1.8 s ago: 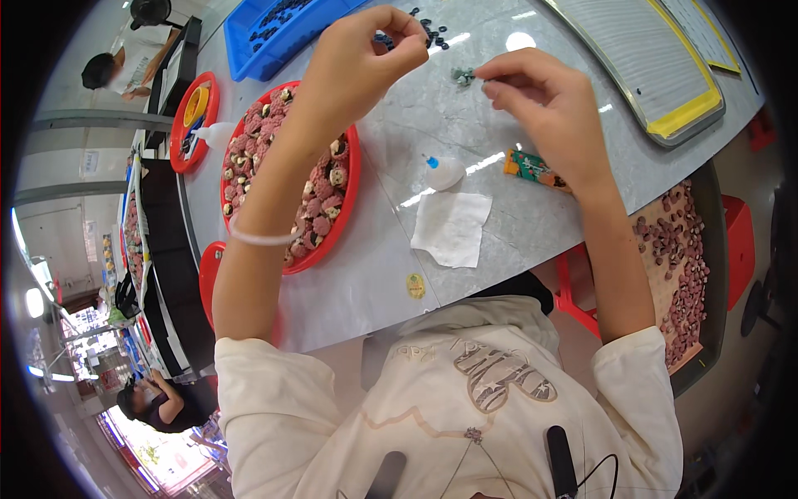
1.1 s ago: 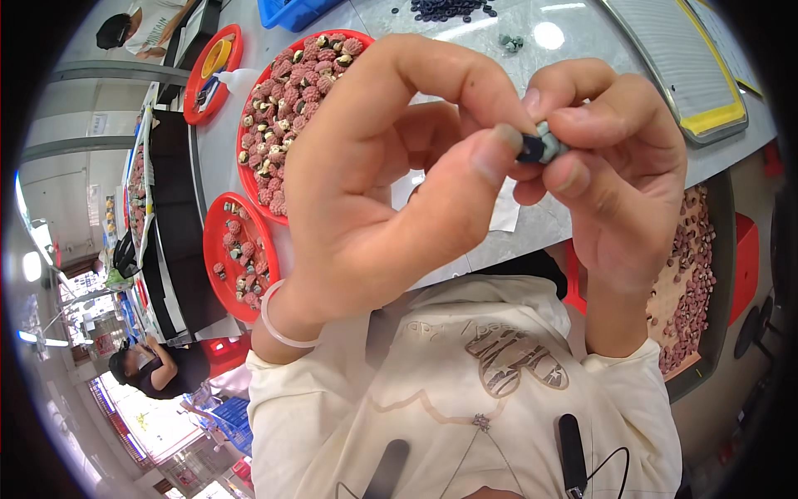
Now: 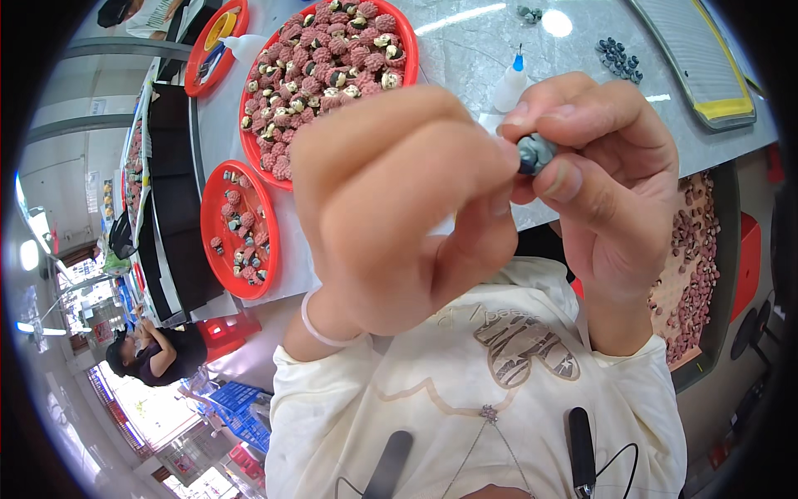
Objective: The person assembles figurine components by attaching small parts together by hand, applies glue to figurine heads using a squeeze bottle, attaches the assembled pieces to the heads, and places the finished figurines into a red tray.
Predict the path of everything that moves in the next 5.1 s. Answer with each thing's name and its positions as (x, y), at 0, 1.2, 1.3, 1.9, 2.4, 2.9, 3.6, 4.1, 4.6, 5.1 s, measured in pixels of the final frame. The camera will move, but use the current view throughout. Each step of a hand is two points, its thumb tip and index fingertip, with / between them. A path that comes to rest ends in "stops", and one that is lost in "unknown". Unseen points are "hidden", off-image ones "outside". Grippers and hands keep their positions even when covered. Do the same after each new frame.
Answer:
gray-green figurine body: (537, 152) (594, 194) (576, 181) (558, 169) (555, 168) (545, 167) (576, 157) (578, 156) (673, 106) (647, 78)
small dark navy ring: (525, 156) (597, 197) (579, 183) (560, 170) (558, 167) (548, 167) (580, 149) (582, 149) (627, 102) (649, 78)
left hand: (496, 160)/(483, 120) (495, 466)/(427, 454) (503, 455)/(436, 444) (414, 451)/(350, 434) (380, 454)/(327, 436) (387, 452)/(340, 438) (377, 467)/(336, 454) (396, 451)/(355, 436) (306, 412)/(284, 413) (233, 103)/(273, 87)
right hand: (562, 179)/(555, 119) (632, 220)/(625, 156) (617, 206)/(607, 148) (594, 177)/(567, 122) (593, 179)/(558, 122) (581, 181)/(549, 127) (610, 169)/(581, 118) (611, 168)/(585, 123) (679, 111)/(679, 94) (656, 88)/(656, 66)

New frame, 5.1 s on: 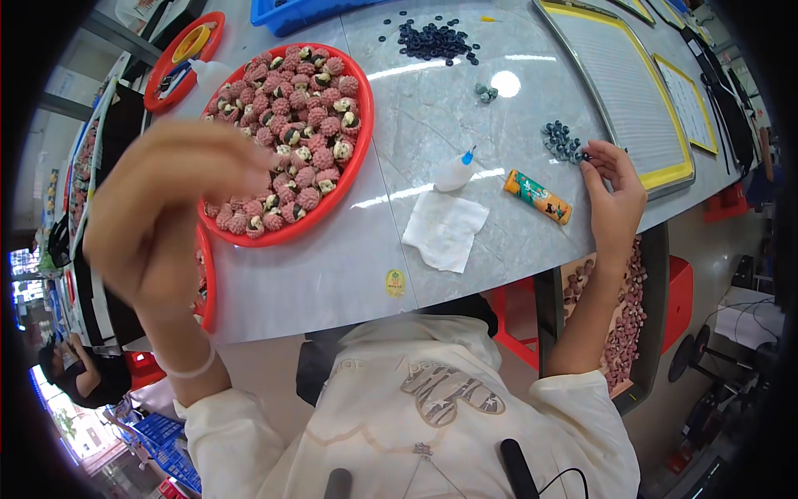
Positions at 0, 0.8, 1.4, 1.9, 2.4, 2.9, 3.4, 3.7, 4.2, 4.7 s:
gray-green figurine body: hidden hidden (481, 99) (487, 149) (490, 278) (477, 297) (479, 277) (465, 278) (468, 284) (471, 290)
small dark navy ring: hidden hidden hidden (409, 155) (471, 284) (461, 304) (469, 279) (455, 283) (459, 290) (464, 297)
left hand: (197, 180)/(236, 175) (438, 63)/(432, 62) (437, 63)/(432, 56) (391, 163)/(396, 141) (444, 289)/(432, 268) (433, 333)/(424, 292) (436, 295)/(429, 256) (436, 313)/(423, 271) (457, 326)/(436, 277) (463, 333)/(420, 282)
right hand: (591, 163)/(595, 143) (609, 159)/(608, 149) (503, 99)/(502, 92) (543, 106)/(544, 92) (492, 308)/(509, 265) (462, 339)/(494, 304) (473, 311)/(496, 281) (475, 296)/(485, 275) (477, 302)/(491, 279) (472, 314)/(492, 284)

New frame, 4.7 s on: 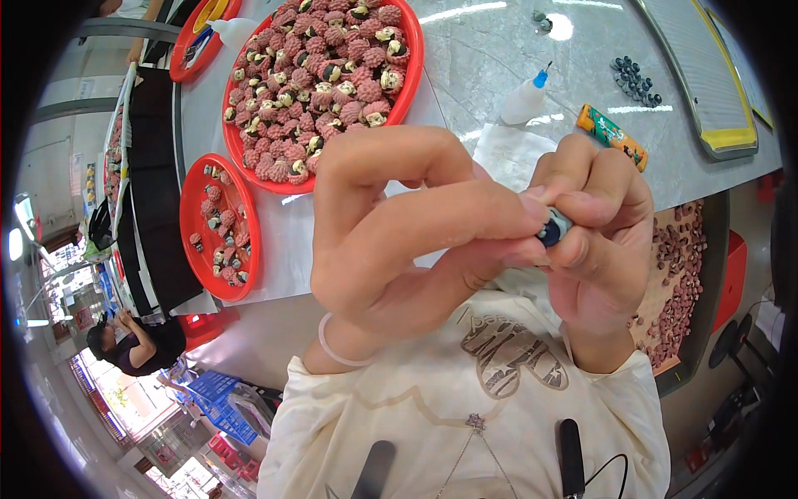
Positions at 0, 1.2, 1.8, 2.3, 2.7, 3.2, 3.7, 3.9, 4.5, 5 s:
gray-green figurine body: (557, 225) (520, 207) (673, 100) (657, 96) (660, 93) hidden hidden hidden hidden hidden
small dark navy ring: (549, 233) (510, 210) (625, 125) (660, 96) (661, 93) hidden hidden hidden hidden hidden
gray-green figurine body: hidden hidden hidden hidden hidden (550, 28) (572, 30) (582, 31) (595, 20) (647, 145)
small dark navy ring: hidden hidden hidden hidden hidden hidden hidden hidden outside (468, 165)
left hand: (548, 277)/(501, 209) (518, 227)/(505, 190) (377, 138)/(365, 98) (398, 134)/(401, 94) (387, 84)/(391, 69) outside outside outside (467, 6)/outside (460, 187)/(447, 147)
right hand: (565, 252)/(583, 218) (544, 226)/(556, 198) (677, 105)/(677, 90) (667, 107)/(666, 87) (681, 96)/(678, 71) (570, 42)/(559, 28) (570, 48)/(561, 37) (583, 40)/(579, 27) (603, 33)/(596, 14) (666, 155)/(647, 116)

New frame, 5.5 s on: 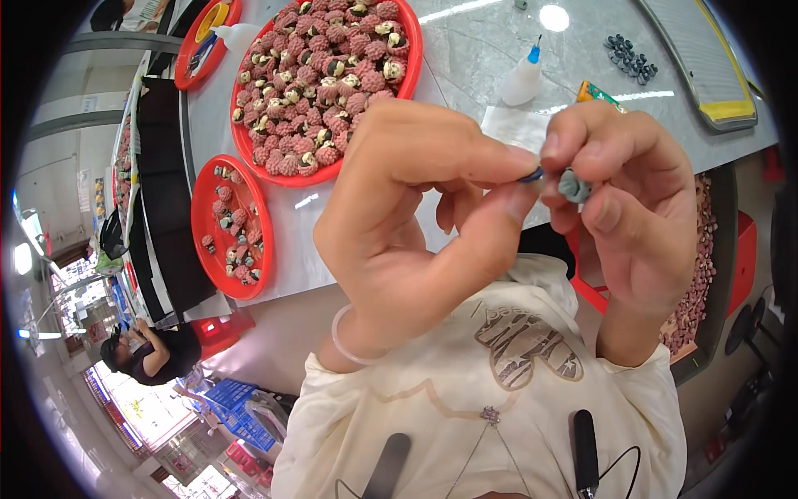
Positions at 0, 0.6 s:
gray-green figurine body: (574, 186) (553, 175)
left hand: (514, 189)/(494, 159) (514, 212)/(500, 166)
right hand: (607, 205)/(583, 151) (569, 202)/(577, 157)

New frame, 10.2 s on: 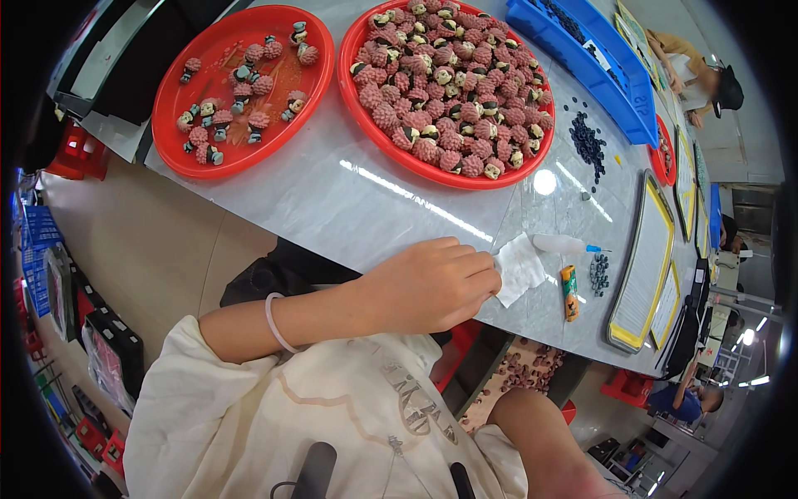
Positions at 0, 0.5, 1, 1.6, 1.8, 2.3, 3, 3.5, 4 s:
gray-green figurine body: (585, 196) (585, 196) (585, 196) hidden hidden hidden (518, 343) (515, 344) (511, 327)
small dark navy ring: hidden hidden hidden hidden hidden (608, 200) (527, 334) (515, 339) hidden
left hand: (481, 294)/(486, 289) (479, 297)/(485, 292) (558, 124)/(559, 116) (596, 186)/(594, 180) (588, 183)/(589, 175) (602, 205)/(600, 189) (519, 335)/(522, 310) (507, 345)/(506, 323) (507, 356)/(510, 329)

